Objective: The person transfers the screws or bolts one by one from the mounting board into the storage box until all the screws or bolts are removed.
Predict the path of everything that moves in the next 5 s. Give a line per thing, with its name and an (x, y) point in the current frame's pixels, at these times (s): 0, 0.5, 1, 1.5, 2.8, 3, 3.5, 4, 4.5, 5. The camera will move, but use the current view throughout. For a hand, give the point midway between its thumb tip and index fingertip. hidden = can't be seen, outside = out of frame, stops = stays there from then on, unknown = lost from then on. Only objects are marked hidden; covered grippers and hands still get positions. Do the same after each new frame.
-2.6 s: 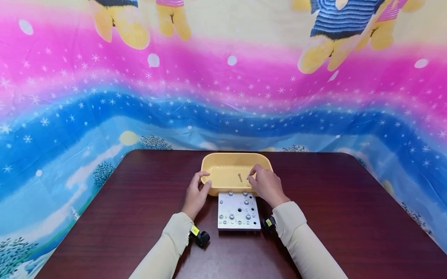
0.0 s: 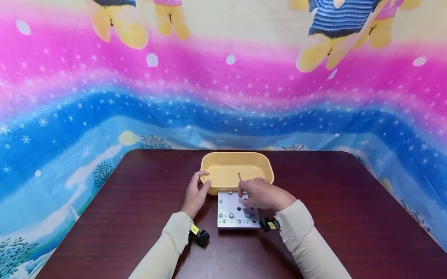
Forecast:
right hand: (243, 202) (242, 206) (243, 213) (243, 221) (244, 223) (244, 223) (243, 222) (243, 221) stops

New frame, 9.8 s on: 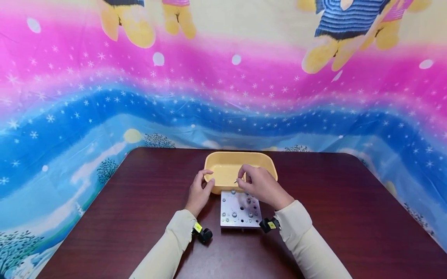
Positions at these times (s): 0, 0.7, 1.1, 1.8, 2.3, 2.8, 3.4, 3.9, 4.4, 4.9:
small silver screw: (236, 182) (248, 170) (249, 170) (248, 180) (248, 182) (248, 178) stops
right hand: (241, 181) (253, 169) (253, 169) (252, 176) (251, 175) (251, 171) (252, 167) (253, 168) (248, 177) (234, 205)

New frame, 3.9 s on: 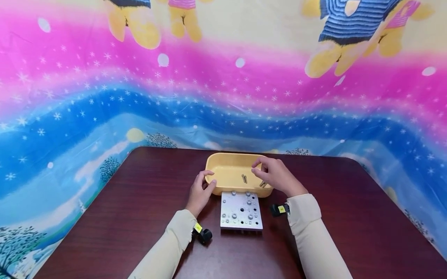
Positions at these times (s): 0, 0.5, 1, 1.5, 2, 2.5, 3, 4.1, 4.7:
right hand: (254, 170) (249, 179) (235, 206) (233, 218) (230, 222) (230, 223) (230, 223) (232, 220) (232, 218)

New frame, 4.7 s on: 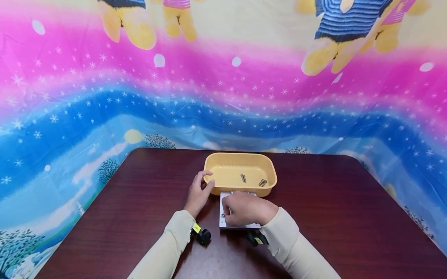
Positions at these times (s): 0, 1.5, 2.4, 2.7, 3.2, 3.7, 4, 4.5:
small silver screw: (226, 217) (226, 216) (226, 215) (225, 215) (226, 215) (225, 215) (227, 213) (231, 195)
right hand: (231, 218) (230, 217) (229, 217) (228, 216) (228, 216) (228, 214) (231, 206) (234, 193)

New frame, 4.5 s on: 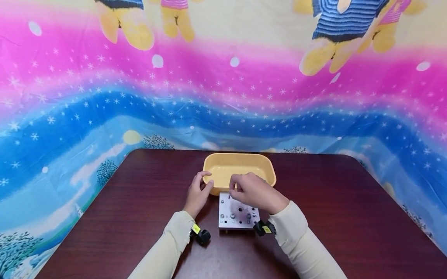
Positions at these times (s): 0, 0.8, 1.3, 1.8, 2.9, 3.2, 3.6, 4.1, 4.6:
small silver screw: (230, 195) (238, 180) (244, 177) stops
right hand: (233, 193) (243, 178) (249, 176) (247, 177) (244, 175) (246, 172) (245, 178) (245, 188) (237, 195)

